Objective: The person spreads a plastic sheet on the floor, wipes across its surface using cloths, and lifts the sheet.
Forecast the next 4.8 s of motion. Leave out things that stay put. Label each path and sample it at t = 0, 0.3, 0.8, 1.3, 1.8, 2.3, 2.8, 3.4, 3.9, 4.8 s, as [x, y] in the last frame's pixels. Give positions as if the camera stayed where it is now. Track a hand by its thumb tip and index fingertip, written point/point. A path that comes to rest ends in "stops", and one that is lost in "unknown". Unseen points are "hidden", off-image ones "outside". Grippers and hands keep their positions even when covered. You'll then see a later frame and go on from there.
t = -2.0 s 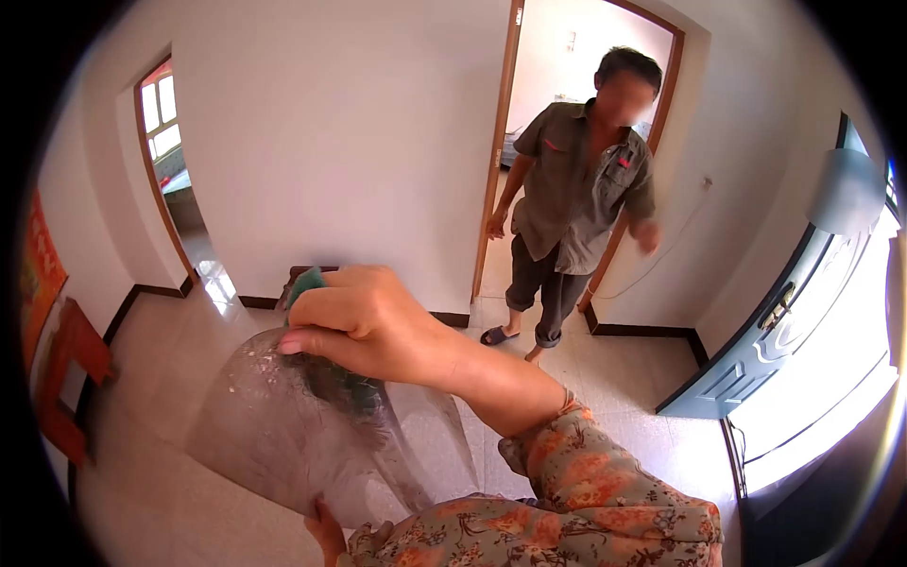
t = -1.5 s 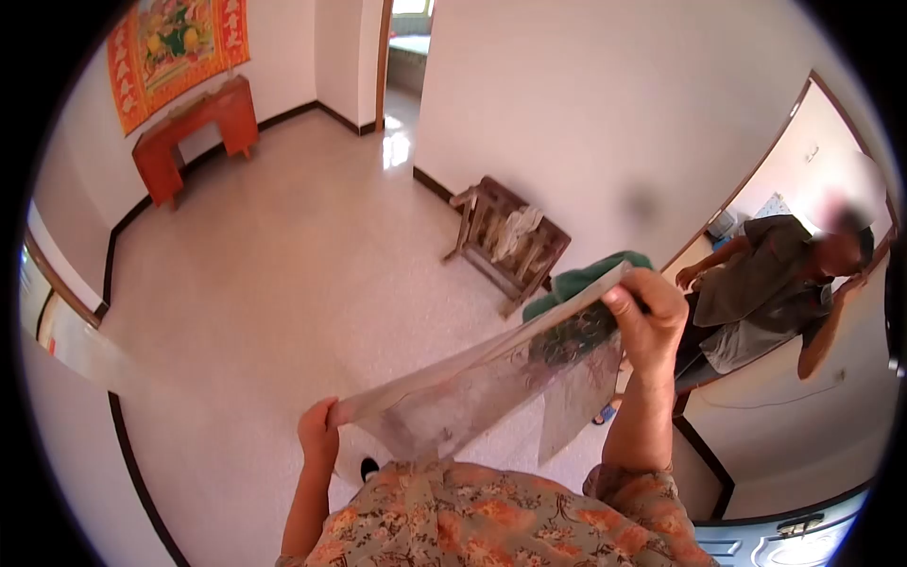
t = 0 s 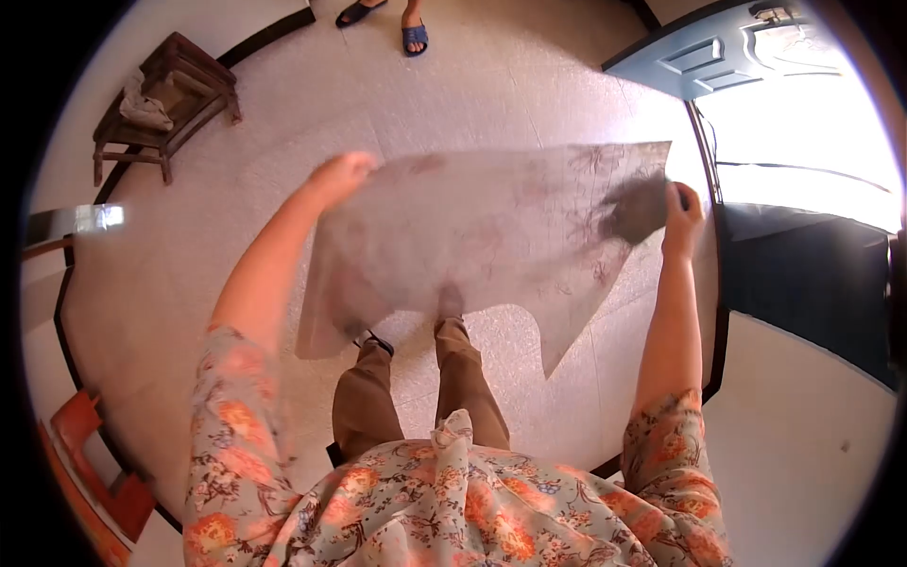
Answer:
translucent patterned plastic sheet: [482, 234] [455, 217] [424, 222] [424, 222] [422, 218] [415, 230] [449, 218] stops
green cleaning cloth: [638, 210] [655, 211] [514, 283] [413, 266] [441, 238] [411, 249] [395, 231] [521, 203] [544, 170] [569, 191]
left hand: [369, 171]/[370, 167] [369, 219]/[373, 209] [332, 328]/[334, 322] [335, 289]/[329, 281] [337, 239]/[329, 240] [354, 245]/[358, 232] [368, 224]/[367, 211] [363, 199]/[357, 187] [417, 172]/[415, 157] [416, 173]/[414, 158]
right hand: [673, 186]/[674, 185] [672, 209]/[674, 203] [534, 273]/[529, 273] [423, 260]/[424, 256] [432, 254]/[432, 242] [410, 268]/[405, 255] [389, 261]/[386, 252] [500, 209]/[503, 200] [540, 182]/[542, 174] [561, 199]/[571, 194]

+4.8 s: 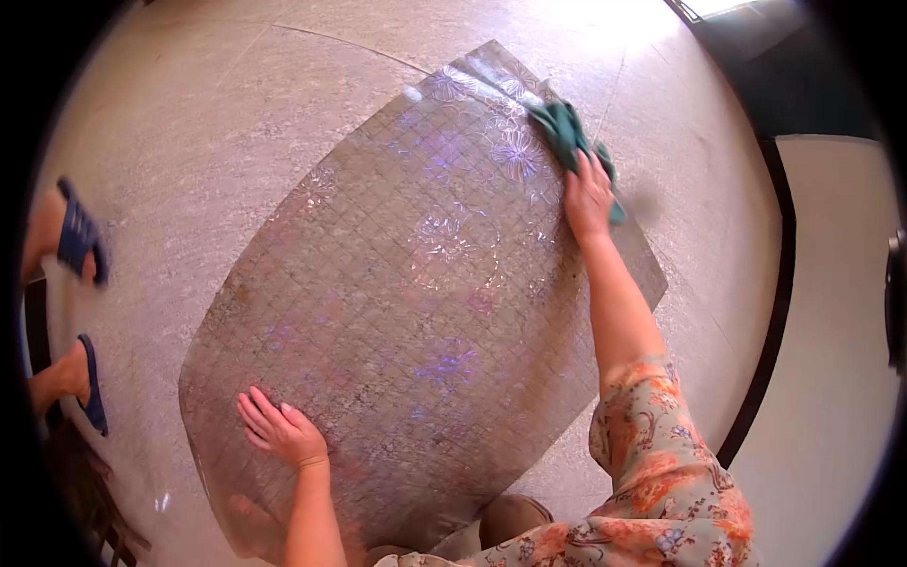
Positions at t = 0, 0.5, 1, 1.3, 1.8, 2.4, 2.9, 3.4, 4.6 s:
green cleaning cloth: [574, 146] [485, 281] [633, 225] [586, 324] [485, 274] [339, 186] [589, 184] [335, 232] [479, 42]
right hand: [570, 174]/[583, 151] [493, 339]/[485, 323] [630, 254]/[640, 237] [624, 323]/[618, 316] [499, 293]/[504, 263] [351, 190]/[357, 150] [605, 190]/[611, 177] [366, 250]/[361, 238] [476, 71]/[477, 54]

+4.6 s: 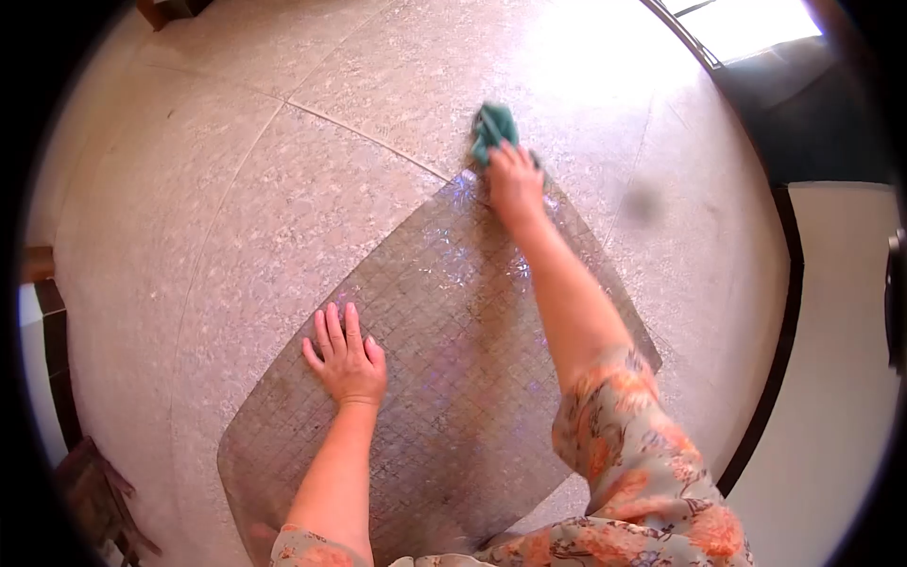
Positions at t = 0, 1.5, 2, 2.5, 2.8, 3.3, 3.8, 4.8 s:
green cleaning cloth: [496, 137] [504, 193] [514, 185] [504, 221] [506, 143] [557, 250] [655, 335] [434, 225]
right hand: [492, 172]/[494, 152] [515, 240]/[500, 200] [526, 231]/[511, 195] [508, 264]/[499, 233] [511, 175]/[505, 147] [544, 283]/[544, 265] [638, 358]/[650, 343] [447, 271]/[428, 246]

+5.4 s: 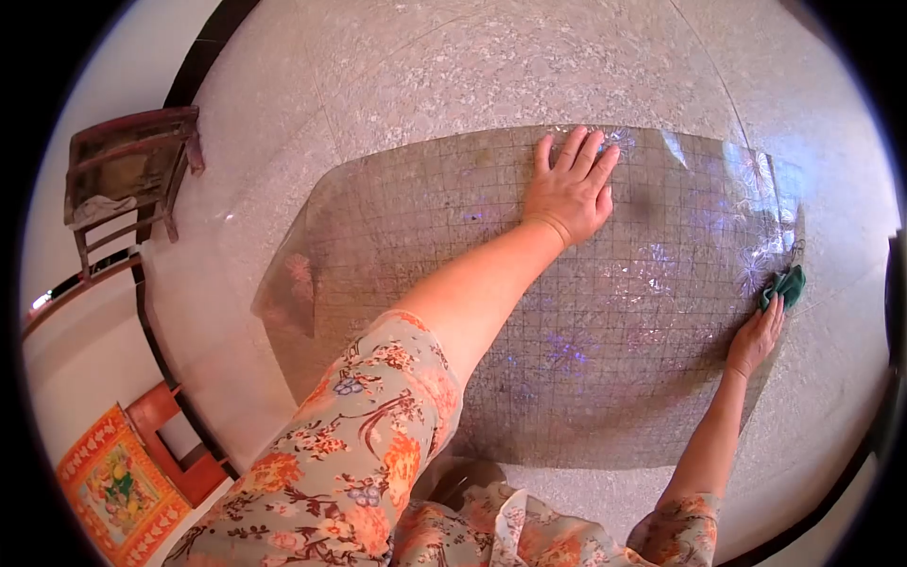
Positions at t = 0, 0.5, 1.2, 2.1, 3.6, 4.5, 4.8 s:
translucent patterned plastic sheet: [546, 298] [490, 278] [474, 267] stops
green cleaning cloth: [782, 289] [788, 281] [352, 187] [276, 195] [368, 329] [301, 332] [306, 247]
left hand: [610, 189]/[616, 150] [303, 258]/[287, 238] unknown
right hand: [764, 310]/[780, 293] [774, 302]/[786, 287] [361, 223]/[347, 211] [288, 218]/[276, 202] [383, 356]/[367, 337] [307, 328]/[296, 319] [307, 265]/[301, 247]

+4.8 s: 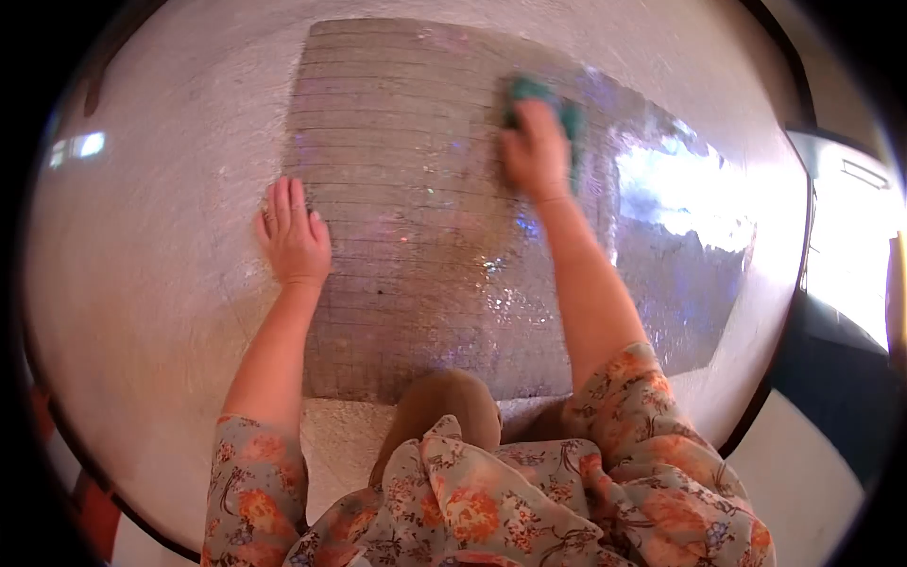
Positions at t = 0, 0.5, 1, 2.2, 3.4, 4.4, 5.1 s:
green cleaning cloth: [541, 113] [515, 274] [671, 273] [618, 358] [721, 349] [695, 322] [695, 320]
left hand: [314, 212]/[297, 179] [310, 209]/[298, 176] [306, 206]/[296, 173] [581, 251]/[598, 225] stops
right hand: [507, 134]/[517, 109] [509, 305]/[501, 280] [659, 285]/[673, 270] [607, 378]/[610, 369] [715, 348]/[720, 342] [694, 319]/[702, 308] [699, 316]/[706, 305]

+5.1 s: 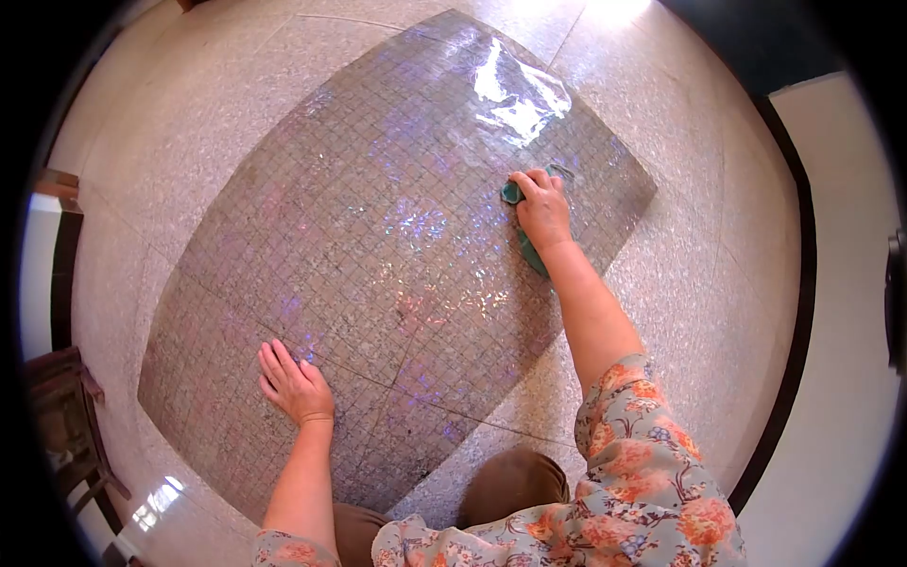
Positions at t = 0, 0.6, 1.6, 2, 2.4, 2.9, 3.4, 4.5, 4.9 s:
green cleaning cloth: [527, 207] [505, 229] [466, 233] [320, 359] [392, 183] [179, 425] [168, 325] [193, 414] [331, 548]
left hand: [303, 362]/[274, 341] [301, 361]/[275, 340] [291, 366]/[260, 347] [289, 369]/[257, 351] [207, 452]/[186, 447] [205, 452]/[190, 448] [206, 453]/[188, 447] [200, 452]/[183, 449] [280, 541]/[261, 535]
right hand: [528, 196]/[514, 179] [490, 238]/[488, 215] [471, 237]/[452, 220] [325, 352]/[303, 347] [380, 155]/[371, 141] [176, 432]/[167, 440] [182, 351]/[167, 310] [215, 419]/[189, 409] [346, 542]/[330, 546]

